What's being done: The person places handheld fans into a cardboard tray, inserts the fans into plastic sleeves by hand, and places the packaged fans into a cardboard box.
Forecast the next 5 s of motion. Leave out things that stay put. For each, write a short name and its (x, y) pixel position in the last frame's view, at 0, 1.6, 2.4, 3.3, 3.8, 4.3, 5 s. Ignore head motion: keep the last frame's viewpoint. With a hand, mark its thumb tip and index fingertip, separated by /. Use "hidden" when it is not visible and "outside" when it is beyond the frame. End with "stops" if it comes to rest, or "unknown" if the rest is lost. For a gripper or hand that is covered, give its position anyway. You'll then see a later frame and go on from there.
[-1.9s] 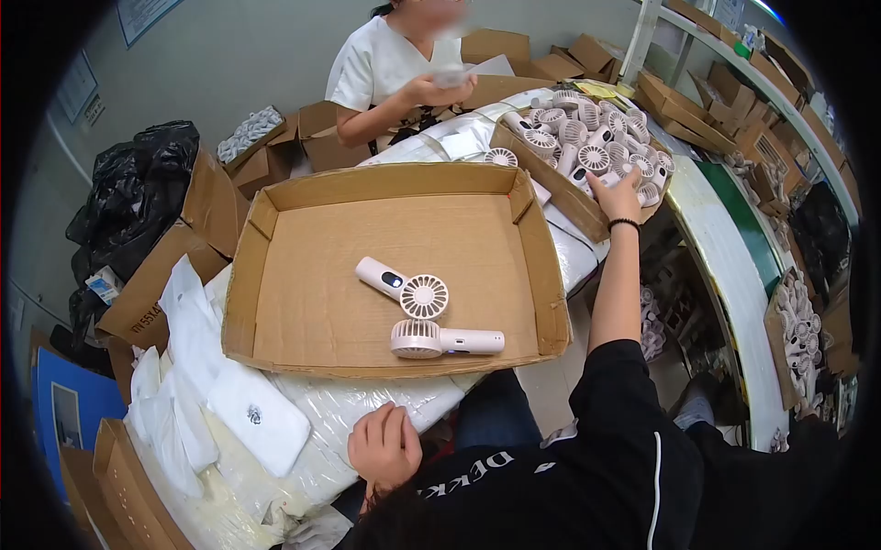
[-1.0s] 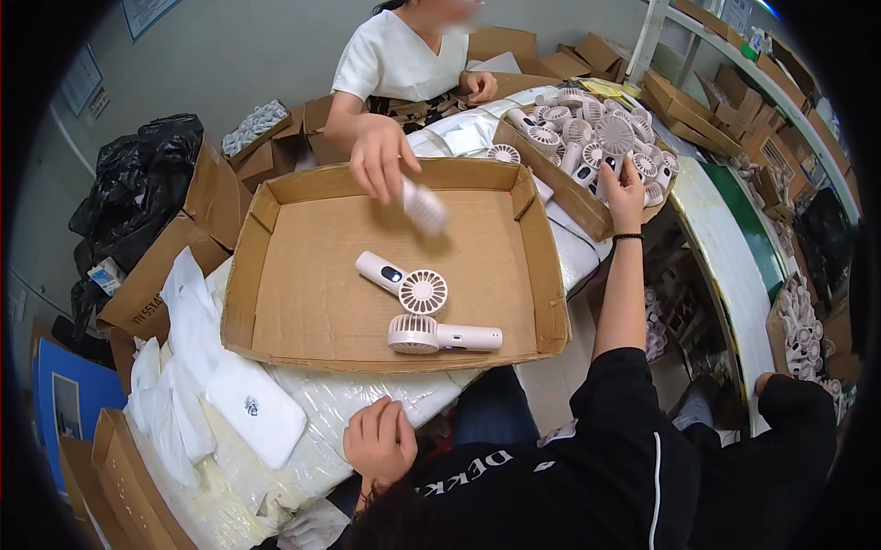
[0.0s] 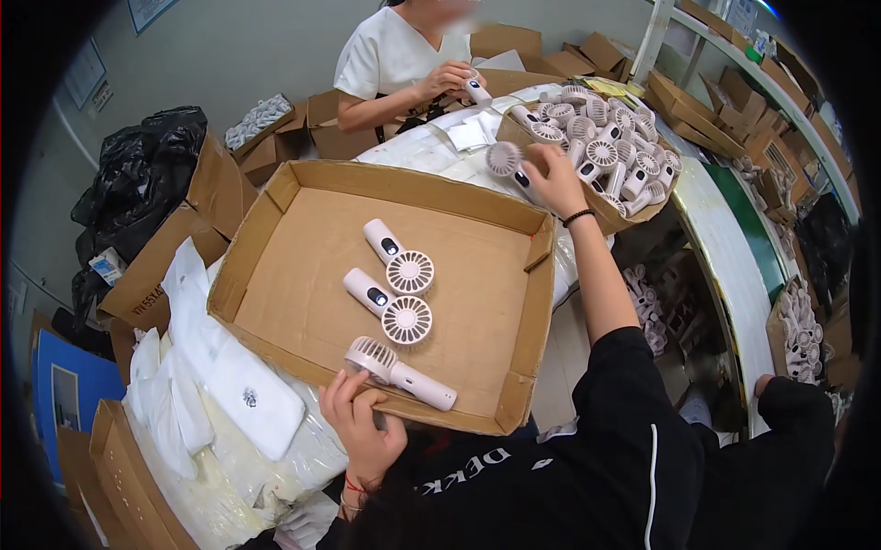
pink handheld fan: hidden (545, 132) (401, 220) stops
pink handheld fan: hidden hidden (614, 165) (601, 135) (569, 130) (512, 155) (512, 155)
pink handheld fan: hidden hidden hidden hidden hidden (641, 175) (610, 136)
right hand: (535, 162)/(541, 150) (555, 153)/(564, 133) (602, 172)/(625, 167) (595, 146)/(600, 140) (566, 150)/(579, 139) (616, 165)/(641, 175) (595, 151)/(601, 142)

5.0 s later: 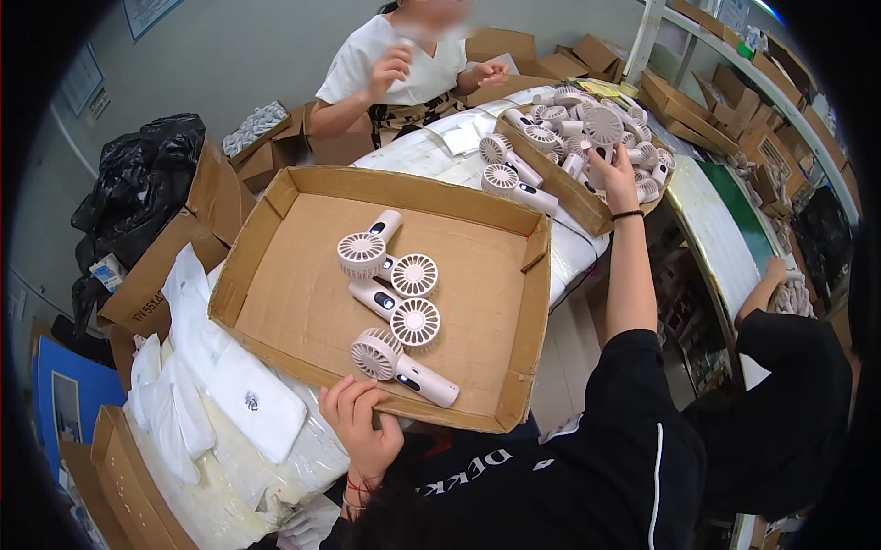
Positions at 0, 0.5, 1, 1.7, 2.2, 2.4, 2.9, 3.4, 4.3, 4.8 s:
pink handheld fan: (603, 136) (585, 135) (523, 130) (510, 184) stops
pink handheld fan: hidden hidden hidden (579, 160) (619, 133) (610, 134) (596, 135) (527, 138) (478, 108) (451, 93)
pink handheld fan: hidden hidden hidden hidden hidden hidden hidden hidden (594, 142) (602, 180)
right hand: (589, 151)/(595, 143) (574, 154)/(585, 140) (520, 146)/(528, 136) (559, 164)/(584, 169) (600, 139)/(606, 138) (596, 143)/(593, 143) (581, 149)/(592, 138) (536, 157)/(542, 134) (583, 153)/(599, 139) (592, 189)/(594, 182)

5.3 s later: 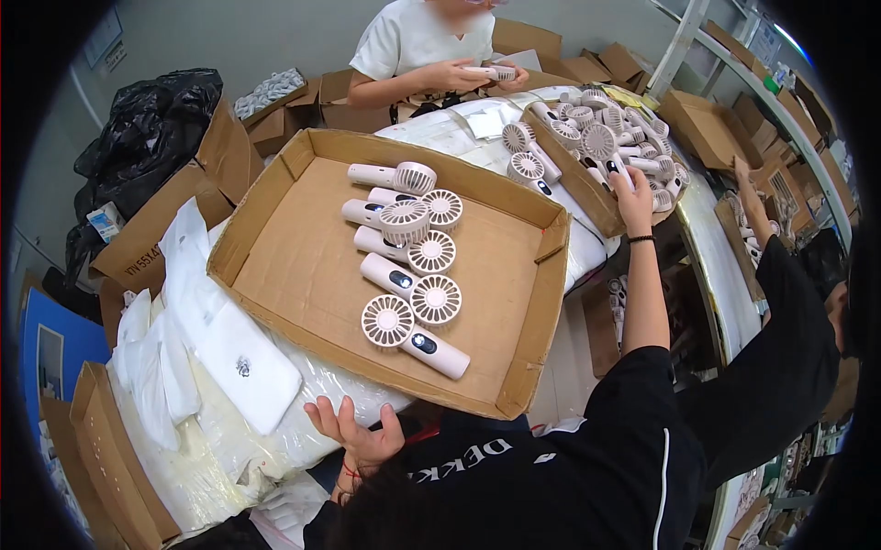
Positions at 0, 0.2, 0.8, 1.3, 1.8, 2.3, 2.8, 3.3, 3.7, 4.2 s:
pink handheld fan: (606, 151) (591, 143) (352, 184) stops
pink handheld fan: hidden hidden hidden (619, 168) (634, 154) (631, 168) (617, 150) (531, 173) stops
left hand: (383, 408)/(342, 397) (382, 407)/(345, 394) (380, 406)/(351, 387) (384, 401)/(364, 382) stops
right hand: (611, 174)/(617, 168) (602, 169)/(604, 161) (573, 160)/(568, 155) (589, 178)/(607, 163) (613, 147)/(627, 148) (612, 168)/(625, 162) (623, 142)/(639, 141) (526, 178)/(535, 168) (603, 159)/(614, 169) (638, 183)/(668, 180)

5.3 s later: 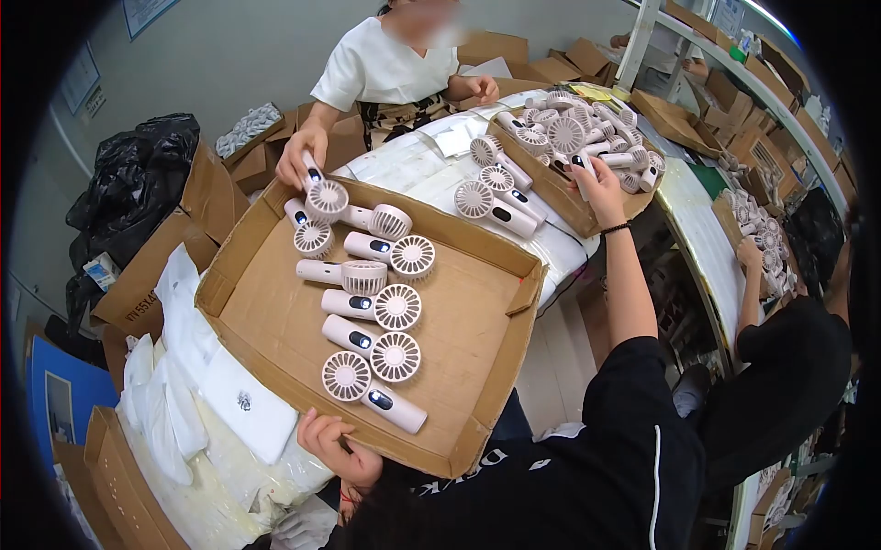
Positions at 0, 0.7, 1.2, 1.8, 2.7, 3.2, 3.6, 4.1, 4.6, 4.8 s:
large cardboard tray: (374, 319) (370, 316) (371, 316) (360, 305) stops
pink handheld fan: (370, 390) (370, 390) (370, 390) (391, 363) (332, 465) (329, 509) (341, 466) (275, 497) (132, 539) (127, 536)
pink handheld fan: (373, 346) (373, 346) (373, 346) (373, 346) (373, 346) (373, 346) (373, 346) (373, 346) (380, 320) (357, 319)
pink handheld fan: (573, 144) (491, 146) (500, 187) hidden hidden hidden hidden hidden hidden hidden
translucent plastic sleeve: (245, 401) (245, 401) (245, 401) (245, 401) (235, 414) (270, 467) (295, 444) (261, 488) (132, 538) (127, 536)
left hand: (350, 431)/(349, 429) (351, 437)/(348, 427) (344, 434)/(335, 407) (300, 476)/(293, 463) (269, 437)/(261, 437) (300, 487)/(295, 486) (345, 487)/(340, 484) (357, 501)/(324, 482) (150, 495)/(133, 485) (234, 471)/(220, 458)
right hand: (574, 165)/(573, 157) (502, 159)/(500, 152) (485, 200)/(482, 187) (413, 393)/(401, 351) (356, 485)/(336, 445) (346, 491)/(320, 488) (362, 448)/(343, 445) (327, 512)/(314, 470) (381, 337)/(361, 298) (349, 355)/(326, 296)

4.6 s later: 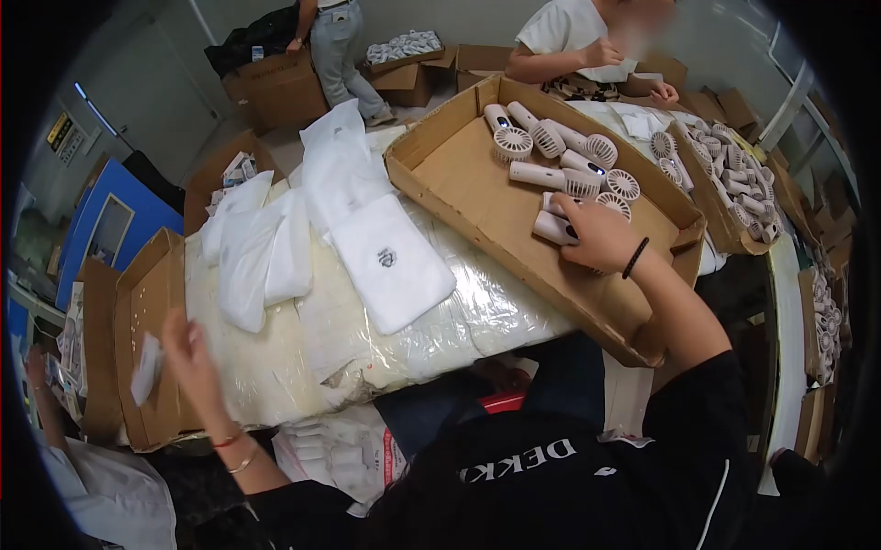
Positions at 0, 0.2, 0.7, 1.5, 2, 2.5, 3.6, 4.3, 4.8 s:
pink handheld fan: (569, 234) (582, 213) (497, 345) (480, 372) (495, 341) (155, 320) (144, 325) stops
pink handheld fan: (592, 206) (592, 206) (592, 206) (592, 206) (592, 206) (581, 210) (473, 379) (476, 366) (481, 379)
translucent plastic sleeve: (388, 258) (388, 258) (390, 259) (437, 316) (479, 321) (152, 317) (144, 325) stops
translucent plastic sleeve: hidden hidden hidden (389, 257) (389, 257) (389, 257) (392, 260) (411, 292) (418, 302)
left hand: (198, 327)/(182, 310) (352, 325)/(345, 302) (408, 303)/(396, 299) (434, 360)/(429, 351) (519, 404)/(512, 387) (184, 319)/(157, 301) (411, 310)/(403, 305) (429, 360)/(425, 355) (432, 371)/(427, 368)
right hand: (568, 247)/(562, 207) (562, 241)/(564, 181) (511, 372)/(534, 337) (500, 374)/(456, 350) (512, 333)/(491, 306) (576, 247)/(565, 215) (492, 387)/(475, 358) (494, 367)/(456, 343) (500, 376)/(453, 362)

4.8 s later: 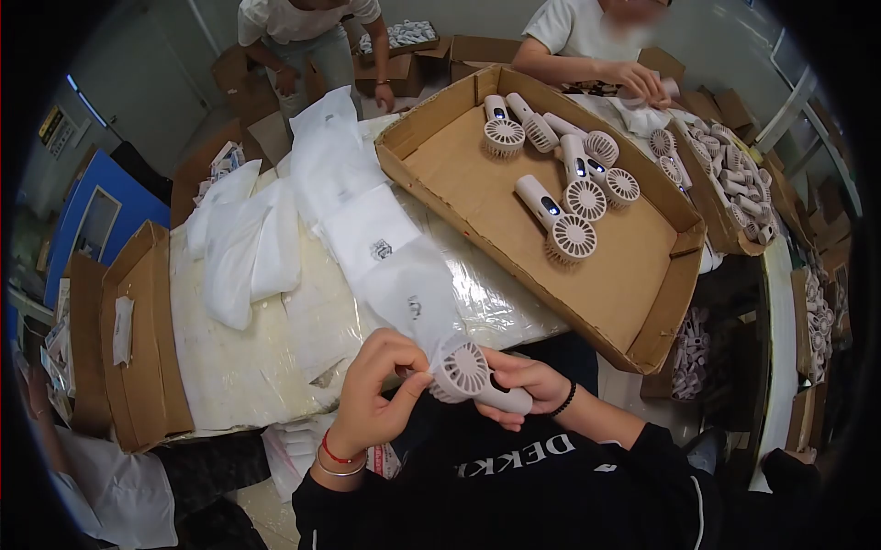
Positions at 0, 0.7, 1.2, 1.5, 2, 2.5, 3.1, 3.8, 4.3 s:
pink handheld fan: (478, 379) (490, 309) (118, 341) (129, 391) (129, 391) (129, 391) (129, 391) (129, 391) hidden
pink handheld fan: (557, 221) (557, 221) (557, 221) (554, 250) (569, 317) (471, 389) (519, 352) (497, 326) (477, 373)
translucent plastic sleeve: (413, 300) (486, 301) (117, 338) (129, 391) (129, 391) (129, 391) (129, 391) (129, 391) hidden
translucent plastic sleeve: (377, 243) (377, 243) (377, 243) (377, 243) (384, 250) (446, 303) (437, 323) (414, 328) (407, 307)
left hand: (427, 373)/(423, 370) (505, 396)/(502, 367) (155, 327)/(122, 315) (337, 323)/(335, 304) (406, 305)/(394, 292) (434, 356)/(433, 346) (423, 345)/(416, 347) (463, 363)/(455, 363) (422, 367)/(416, 361)
right hand: (498, 377)/(448, 362) (521, 332)/(492, 305) (567, 186)/(534, 168) (564, 225)/(541, 216) (573, 363)/(556, 303) (495, 378)/(441, 368) (548, 353)/(501, 312) (521, 326)/(483, 310) (496, 360)/(456, 337)

